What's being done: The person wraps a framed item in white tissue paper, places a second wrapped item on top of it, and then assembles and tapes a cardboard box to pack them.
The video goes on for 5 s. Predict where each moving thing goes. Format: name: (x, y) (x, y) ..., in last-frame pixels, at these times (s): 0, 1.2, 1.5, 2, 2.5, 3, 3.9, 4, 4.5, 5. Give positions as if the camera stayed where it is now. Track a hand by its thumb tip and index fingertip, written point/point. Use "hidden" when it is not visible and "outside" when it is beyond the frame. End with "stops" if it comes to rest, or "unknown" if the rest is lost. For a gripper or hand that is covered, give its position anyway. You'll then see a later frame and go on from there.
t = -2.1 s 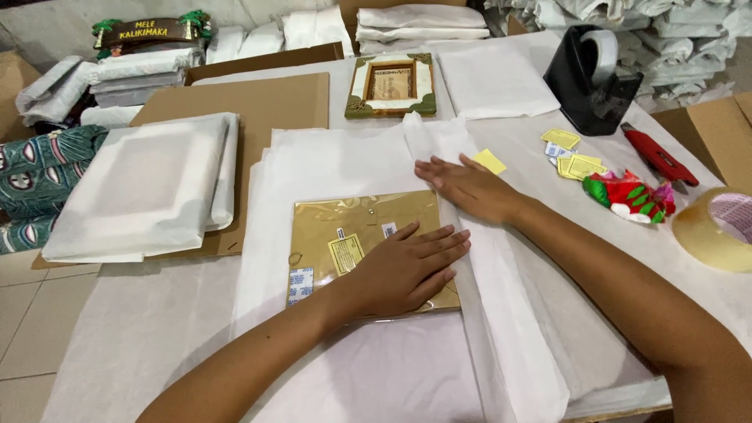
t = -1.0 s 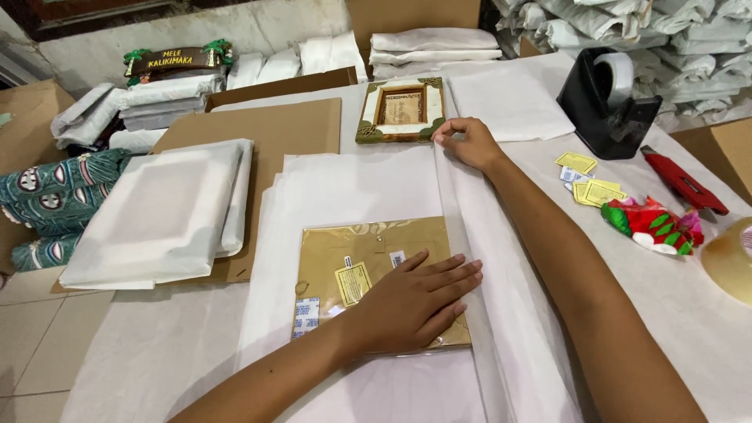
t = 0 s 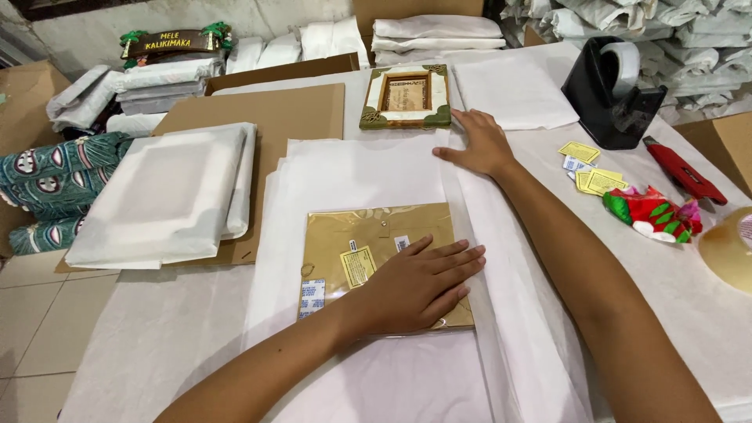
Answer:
left hand: (465, 292)/(484, 265) (470, 295)/(471, 269) (410, 270)/(406, 270) (304, 268)/(285, 275) (298, 271)/(292, 276) (300, 272)/(293, 265) (308, 273)/(286, 283) (305, 272)/(291, 287) (312, 276)/(286, 268) (316, 275)/(295, 274)
right hand: (436, 151)/(451, 111) (473, 253)/(461, 243) (472, 275)/(456, 249) (474, 277)/(459, 247) (473, 276)/(460, 248) (474, 276)/(459, 248) (476, 278)/(457, 249) (476, 278)/(458, 249) stops

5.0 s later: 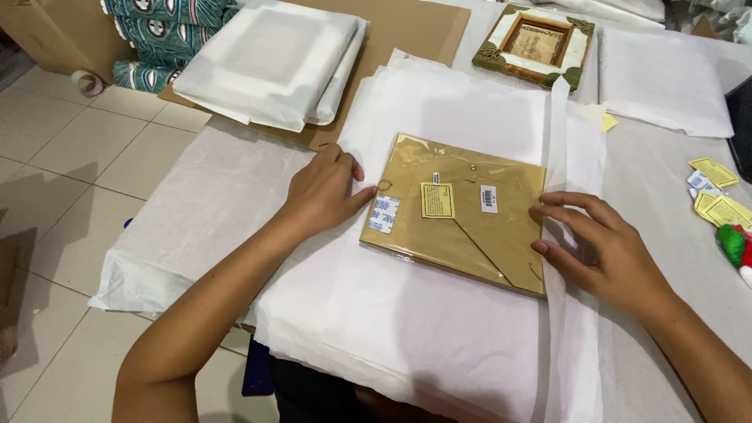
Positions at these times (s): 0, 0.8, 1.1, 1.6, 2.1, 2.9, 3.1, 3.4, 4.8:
plastic-sleeved picture frame with brown backing: (458, 211) (458, 211) (458, 211) (460, 206) (463, 207) (473, 214) stops
white tissue wrapping sheet: (451, 221) (451, 221) (450, 221) (451, 215) (454, 216) (465, 224) (467, 222) (473, 221) (475, 223)
left hand: (376, 189)/(356, 181) (368, 185)/(367, 192) (371, 178)/(365, 176) (404, 131)/(402, 118) (409, 132)/(409, 105) (411, 156)/(400, 156) (402, 163)/(399, 165) (378, 202)/(380, 200) (374, 253)/(368, 255)
right hand: (542, 246)/(534, 210) (540, 246)/(530, 212) (540, 245)/(529, 212) (539, 245)/(531, 211) (543, 249)/(533, 211) (550, 253)/(550, 237) (551, 252)/(555, 246) (564, 274)/(551, 253) (585, 325)/(575, 317)

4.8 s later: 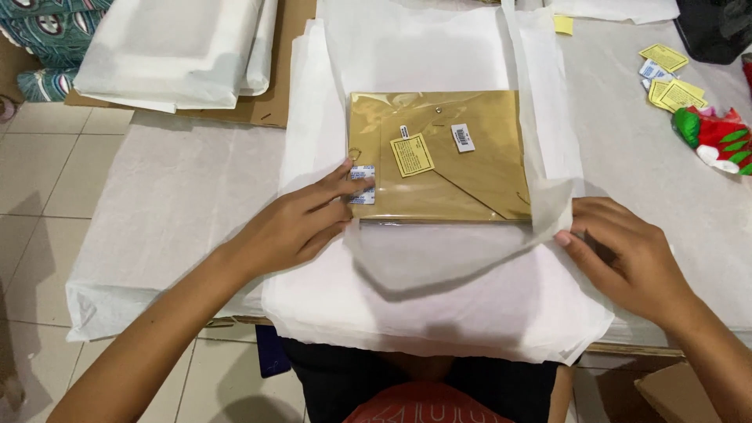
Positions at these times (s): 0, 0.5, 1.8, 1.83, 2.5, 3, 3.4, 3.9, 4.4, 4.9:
white tissue wrapping sheet: (441, 165) (442, 148) (442, 146) (443, 146) (436, 142) (435, 141) (438, 142) (434, 141) (435, 141) (434, 131)
left hand: (346, 219)/(340, 223) (364, 265)/(361, 220) (340, 172)/(378, 168) (340, 170)/(376, 165) (490, 226)/(518, 186) stops
right hand: (562, 238)/(552, 233) (566, 215)/(570, 235) (549, 188)/(534, 174) (547, 185)/(534, 173) (527, 144)/(524, 134) (509, 82)/(517, 43) (507, 77)/(512, 56) (526, 99)/(529, 59) (512, 91)/(515, 77) (506, 86)/(515, 67)

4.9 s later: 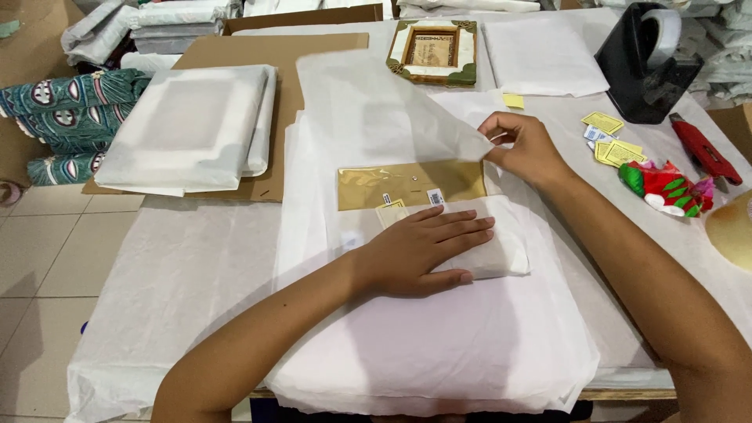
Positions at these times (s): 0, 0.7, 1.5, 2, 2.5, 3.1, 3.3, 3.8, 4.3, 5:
white tissue wrapping sheet: (414, 194) (415, 211) (412, 218) stops
left hand: (470, 280)/(491, 239) (469, 277)/(491, 236) (474, 280)/(483, 247) (387, 239)/(388, 250) (315, 253)/(327, 252) (305, 236)/(335, 219) (316, 231)/(339, 199) (289, 222)/(326, 198) (339, 276)/(346, 250) (408, 280)/(395, 239)
right hand: (473, 152)/(477, 136) (504, 195)/(493, 189) (502, 240)/(503, 241) (501, 243)/(502, 246) (504, 282)/(500, 244) (503, 278)/(502, 243) (503, 278)/(501, 243) (502, 278)/(501, 243) (502, 279)/(509, 246) (499, 276)/(491, 245)

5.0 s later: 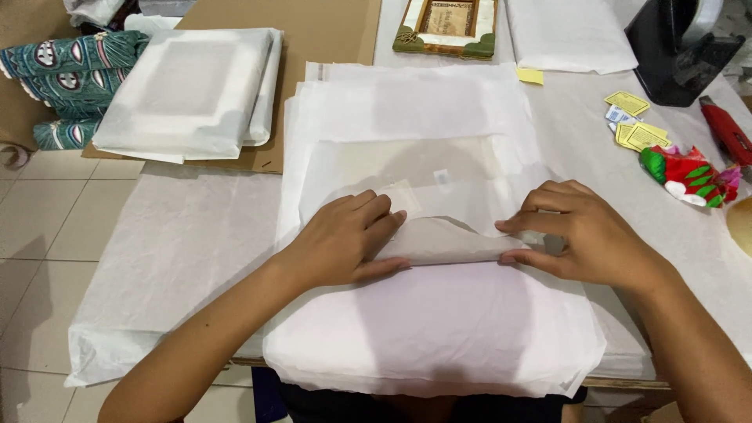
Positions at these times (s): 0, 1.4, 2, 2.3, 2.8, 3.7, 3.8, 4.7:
white tissue wrapping sheet: (415, 200) (456, 195) (455, 191) (454, 186) (459, 186) (442, 193) (438, 195) (421, 199)
piece of clear tape: hidden (729, 27) (742, 16) (735, 27) (721, 48) (730, 18) (559, 98) (424, 213)
left hand: (410, 260)/(399, 218) (415, 267)/(425, 224) (415, 264)/(422, 221) (413, 260)/(422, 220) (415, 261)/(423, 220) (413, 262)/(418, 221) (411, 262)/(417, 220) (407, 264)/(406, 228)
right hand: (505, 261)/(498, 229) (748, 27)/(742, 26) outside outside (723, 47)/(737, 60) outside/(738, 9) (569, 102)/(560, 89) (429, 219)/(451, 197)

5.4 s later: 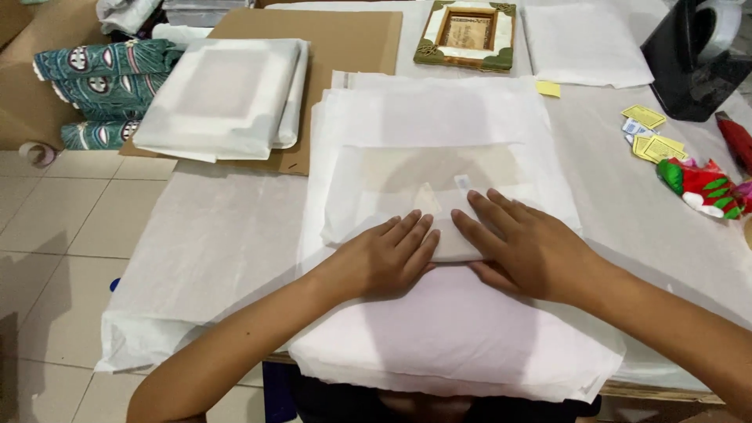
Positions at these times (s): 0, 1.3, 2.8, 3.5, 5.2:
plastic-sleeved picture frame with brown backing: (442, 202) (594, 33) (585, 42) (585, 42) hidden
white tissue wrapping sheet: (442, 202) (594, 33) (585, 42) (585, 42) hidden
stack of tissue-wrapped frames: (224, 98) (224, 98) (226, 101) (295, 54) (573, 32)
left hand: (433, 265)/(440, 233) (245, 289)/(232, 259) (161, 104)/(180, 106) (237, 65)/(236, 61) unknown
right hand: (474, 264)/(453, 216) (641, 20)/(646, 36) (241, 93)/(281, 87) (335, 48)/(356, 46) (505, 283)/(491, 222)

